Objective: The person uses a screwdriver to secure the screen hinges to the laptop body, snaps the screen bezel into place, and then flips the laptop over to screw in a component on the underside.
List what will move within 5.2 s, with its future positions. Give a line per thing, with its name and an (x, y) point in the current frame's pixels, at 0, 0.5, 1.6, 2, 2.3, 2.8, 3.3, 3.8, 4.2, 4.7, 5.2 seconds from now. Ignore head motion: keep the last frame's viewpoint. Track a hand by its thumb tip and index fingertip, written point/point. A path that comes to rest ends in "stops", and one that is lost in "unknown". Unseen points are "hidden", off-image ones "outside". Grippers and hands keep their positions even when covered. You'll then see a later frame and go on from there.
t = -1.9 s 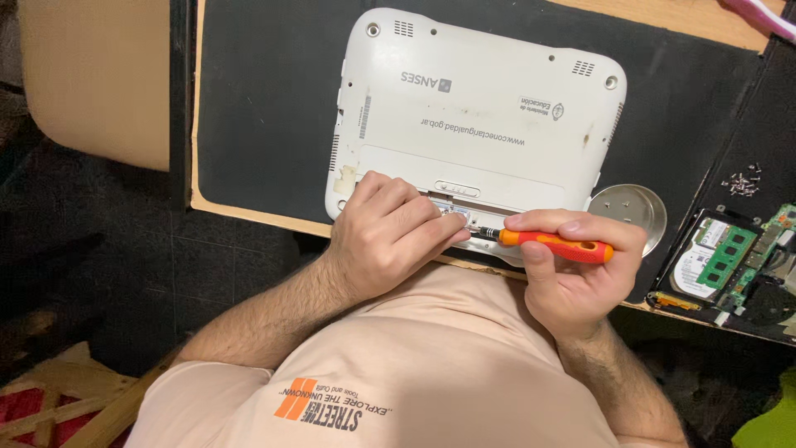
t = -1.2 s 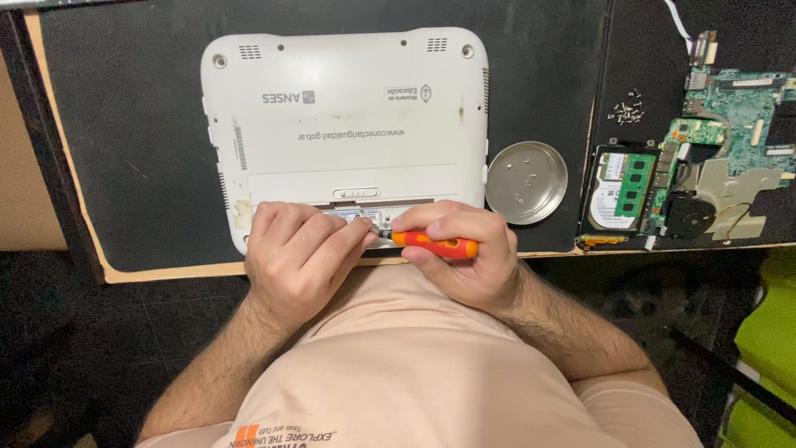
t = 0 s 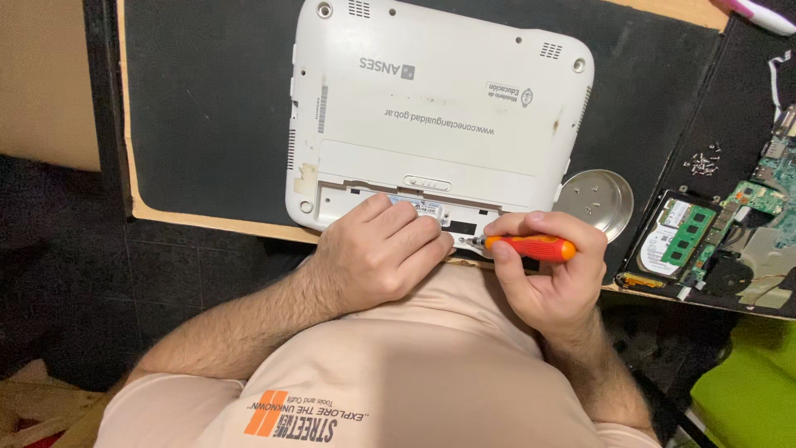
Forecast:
orange and red screwdriver: (522, 246) (512, 248) (487, 254) (495, 255) (494, 258) (492, 254) (483, 249) (476, 246) (475, 246) (474, 246) (518, 271)
left hand: (454, 238)/(436, 242) (459, 243)/(442, 245) (451, 234)/(429, 247) (454, 234)/(429, 245) (456, 239)/(432, 241) (459, 244)/(433, 242) (460, 244)/(431, 241) (459, 243)/(426, 247) (460, 247)/(425, 247) (459, 247)/(416, 249) (397, 253)/(348, 233)
right hand: (497, 242)/(535, 221) (481, 246)/(507, 232) (477, 276)/(533, 276) (512, 265)/(543, 267) (487, 286)/(538, 278) (482, 272)/(540, 282) (531, 265)/(523, 276) (523, 274)/(515, 283) (498, 266)/(503, 282) (524, 270)/(515, 288) (493, 277)/(503, 260)

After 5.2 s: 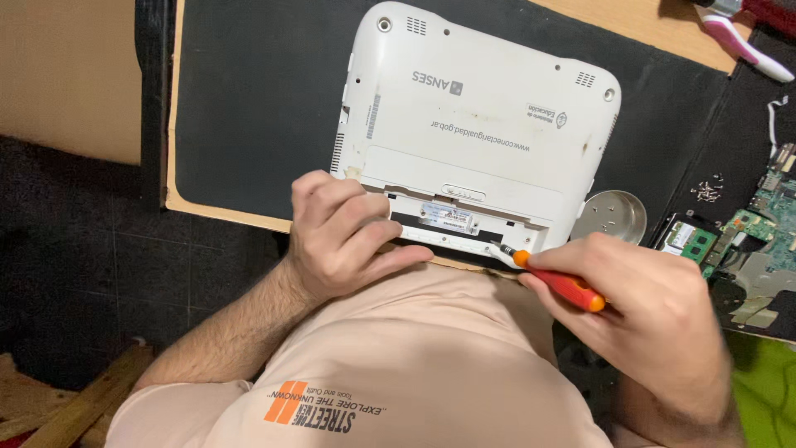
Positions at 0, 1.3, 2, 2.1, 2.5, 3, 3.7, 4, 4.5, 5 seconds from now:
orange and red screwdriver: (551, 277) (533, 238) (488, 253) (495, 253) (488, 254) (488, 243) (458, 236) (452, 238) (454, 236) (465, 226)
left hand: (435, 255)/(388, 234) (429, 239)/(393, 234) (419, 221)/(412, 223) (420, 224)/(414, 223) (421, 224)/(416, 223) (413, 242)/(403, 216) (404, 241)/(385, 231) (406, 238)/(388, 229) (408, 239)/(389, 230) (409, 239)/(397, 227)
right hand: (526, 282)/(537, 267) (515, 225)/(533, 226) (469, 251)/(486, 240) (472, 249)/(490, 243) (465, 249)/(484, 246) (468, 237)/(486, 234) (431, 237)/(460, 225) (424, 238)/(449, 225) (429, 234)/(451, 223) (443, 230)/(474, 209)

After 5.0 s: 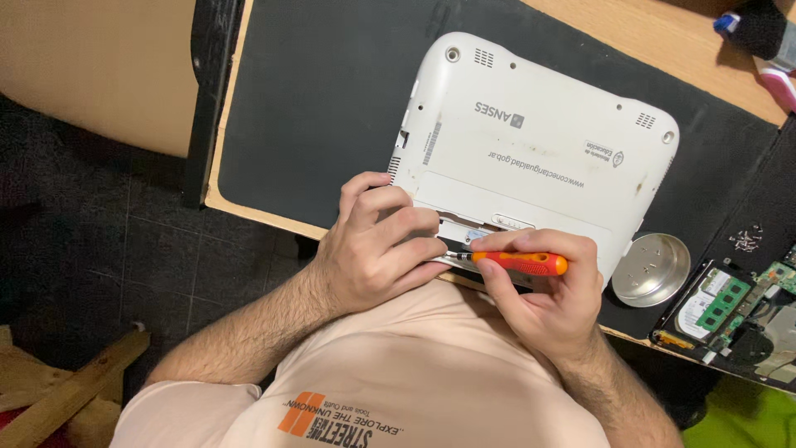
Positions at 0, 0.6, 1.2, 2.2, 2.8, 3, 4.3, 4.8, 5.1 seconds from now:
orange and red screwdriver: (511, 260) (505, 257) (507, 266) (503, 265) (458, 270) (449, 266) (462, 273) stops
left hand: (452, 267)/(438, 252) (453, 266)/(440, 248) (452, 265)/(437, 249) (454, 266)/(438, 251) (447, 251)/(432, 252) stops
right hand: (487, 261)/(523, 244) (480, 257)/(514, 241) (476, 259)/(507, 252) (473, 258)/(502, 250) (491, 281)/(493, 293) (456, 286)/(492, 295) (474, 309)/(500, 292) (514, 279)/(510, 285) (481, 283)/(511, 295)

